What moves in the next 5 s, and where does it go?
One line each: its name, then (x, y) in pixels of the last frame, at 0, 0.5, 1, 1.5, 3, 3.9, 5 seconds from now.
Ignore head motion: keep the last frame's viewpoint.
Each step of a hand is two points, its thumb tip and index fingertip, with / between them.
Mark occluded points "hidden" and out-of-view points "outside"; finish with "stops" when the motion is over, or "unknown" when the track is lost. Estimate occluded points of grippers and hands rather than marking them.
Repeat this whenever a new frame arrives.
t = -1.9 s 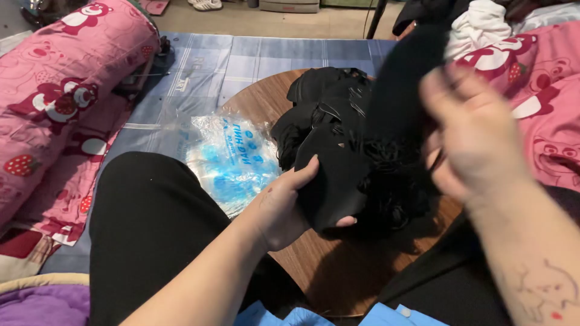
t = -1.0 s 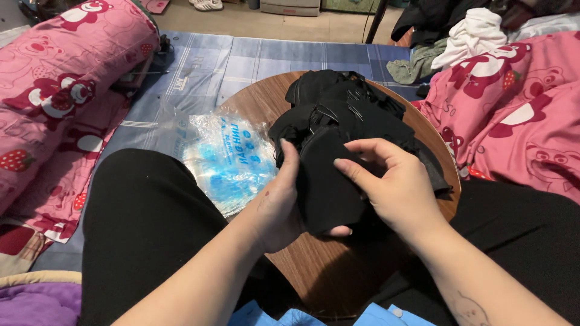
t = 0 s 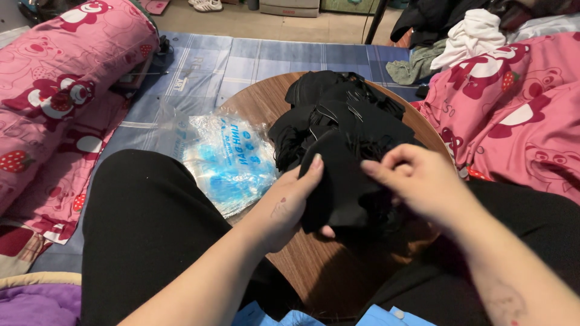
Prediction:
stack of black face masks: (337, 183) (332, 179) (333, 180) (337, 184) (332, 183) (339, 199) (335, 177)
black face mask: hidden (375, 124) (374, 125) (436, 72) (332, 180) hidden hidden
left hand: (326, 157)/(338, 169) (319, 150)/(327, 163) (322, 148)/(332, 161) (320, 155)/(349, 173) (337, 168)/(346, 170) (352, 188)/(346, 207) (321, 156)/(331, 166)
right hand: (366, 167)/(381, 173) (403, 110)/(407, 122) (377, 127)/(376, 119) (458, 76)/(450, 72) (344, 170)/(343, 136) (342, 166)/(328, 148) (379, 136)/(389, 121)

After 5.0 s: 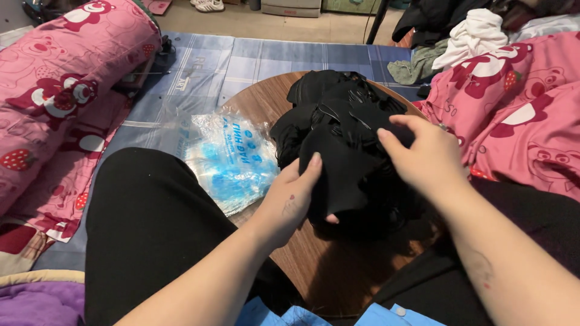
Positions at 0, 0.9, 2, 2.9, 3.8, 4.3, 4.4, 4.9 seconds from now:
stack of black face masks: (337, 177) (336, 177) (339, 185) (348, 203) (331, 175) (340, 182) stops
black face mask: (376, 125) (433, 87) (339, 182) hidden hidden hidden hidden hidden
left hand: (323, 155)/(333, 165) (322, 154)/(335, 174) (336, 164)/(349, 172) (351, 187)/(348, 216) (311, 145)/(328, 172) (332, 155)/(344, 178) (330, 157)/(343, 182) (331, 154)/(337, 177)
right hand: (381, 136)/(391, 121) (472, 89)/(481, 87) (357, 164)/(355, 151) (352, 174)/(346, 145) (390, 159)/(384, 152) (382, 123)/(383, 114) (371, 129)/(382, 112) (398, 116)/(396, 108)

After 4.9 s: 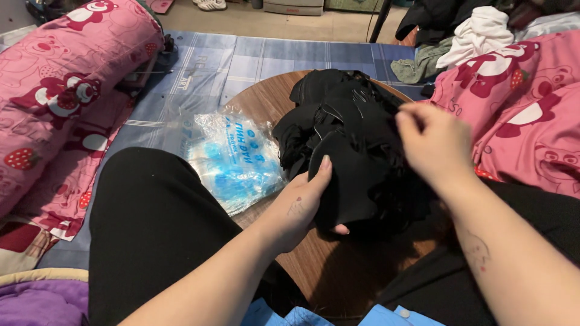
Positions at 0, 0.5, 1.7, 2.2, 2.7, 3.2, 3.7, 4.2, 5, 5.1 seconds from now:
black face mask: (385, 125) (383, 150) (345, 182) hidden hidden hidden hidden hidden hidden hidden
black face mask: hidden hidden hidden hidden hidden hidden (417, 161) (416, 158) (411, 118) (378, 145)
left hand: (334, 153)/(340, 177) (326, 153)/(353, 170) (350, 171)/(355, 177) (343, 169)/(349, 176) (344, 171)/(349, 185) (336, 159)/(338, 179) (336, 160)/(343, 193) (336, 162)/(343, 186) (338, 160)/(353, 184) (335, 160)/(350, 179)
right hand: (403, 114)/(401, 107) (398, 131)/(399, 118) (348, 156)/(356, 144) (360, 151)/(357, 136) (358, 165)/(354, 147) (398, 179)/(392, 147) (442, 185)/(426, 152) (447, 170)/(429, 154) (434, 109)/(420, 93) (399, 133)/(392, 113)

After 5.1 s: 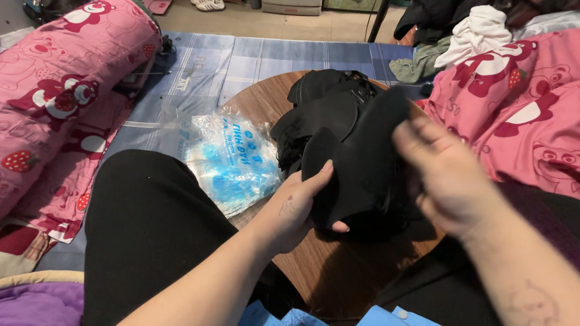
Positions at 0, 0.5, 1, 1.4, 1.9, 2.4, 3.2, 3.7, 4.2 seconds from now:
stack of black face masks: (339, 181) (342, 192) (349, 192) (339, 185) (342, 173) (337, 175) (343, 181) stops
black face mask: (376, 145) (347, 181) (349, 186) hidden hidden hidden hidden hidden hidden
black face mask: hidden hidden hidden hidden hidden (425, 162) (428, 154) (447, 98) (388, 186)
left hand: (333, 160)/(349, 179) (306, 144)/(361, 154) (351, 175)/(356, 182) (343, 163)/(356, 177) (330, 154)/(348, 172) (324, 153)/(348, 177) (333, 161)/(352, 190) (334, 161)/(357, 190) (338, 164)/(359, 184)
right hand: (397, 132)/(390, 113) (347, 169)/(359, 162) (351, 166)/(369, 164) (352, 170)/(361, 165) (381, 165)/(401, 161) (432, 168)/(452, 165) (433, 163)/(445, 165) (474, 102)/(501, 98) (392, 128)/(387, 126)

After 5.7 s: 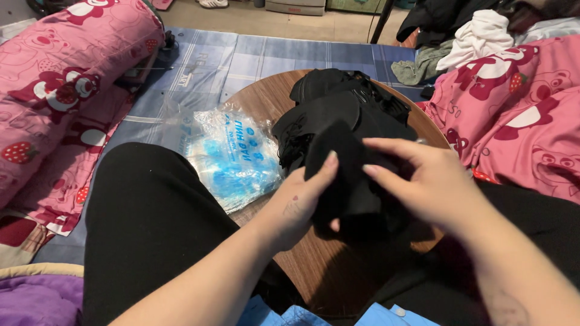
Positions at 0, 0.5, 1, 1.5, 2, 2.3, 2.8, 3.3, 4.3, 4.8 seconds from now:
stack of black face masks: (346, 179) (344, 169) (347, 175) (341, 162) (351, 171) (355, 183) (356, 187) (358, 188) (348, 180) (347, 191)
black face mask: hidden hidden (330, 110) (330, 110) (330, 110) (330, 110) (327, 117) (461, 100) (546, 93) (359, 175)
left hand: (337, 155)/(352, 183) (329, 145)/(350, 173) (344, 160)/(357, 181) (325, 142)/(353, 146) (336, 154)/(362, 163) (346, 168)/(357, 201) (354, 175)/(357, 196) (349, 172)/(358, 207) (339, 161)/(358, 185) (304, 143)/(362, 158)
right hand: (370, 171)/(364, 143) (412, 167)/(391, 129) (370, 187)/(364, 138) (416, 156)/(407, 130) (407, 162)/(393, 135) (412, 133)/(401, 129) (341, 117)/(365, 102) (485, 79)/(462, 71) (553, 70)/(549, 50) (347, 156)/(351, 123)

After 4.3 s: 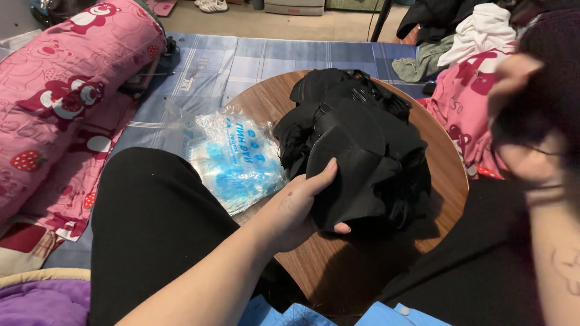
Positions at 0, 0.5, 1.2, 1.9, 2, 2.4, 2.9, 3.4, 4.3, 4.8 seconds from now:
stack of black face masks: (349, 179) (348, 190) (342, 184) (350, 196) (347, 191) (337, 161) (339, 169) (340, 170) (353, 180) (359, 184)
black face mask: (544, 86) (356, 174) (339, 182) hidden hidden hidden hidden hidden hidden hidden
black face mask: (362, 125) (362, 125) (362, 125) (362, 125) (362, 125) (362, 125) (362, 125) (362, 125) (352, 118) (376, 124)
left hand: (339, 160)/(359, 184) (303, 143)/(362, 157) (348, 172)/(351, 191) (350, 175)/(352, 209) (345, 168)/(353, 200) (314, 138)/(346, 156) (330, 193)/(331, 188) (328, 192)/(334, 180) (349, 202)/(355, 189) (352, 206)/(359, 195)
right hand: (553, 62)/(548, 43) (347, 155)/(350, 122) (357, 163)/(344, 133) (353, 162)/(336, 131) (353, 161)/(353, 111) (397, 158)/(394, 122) (379, 183)/(370, 149) (371, 184)/(369, 162) (334, 117)/(352, 102) (362, 89)/(391, 98)

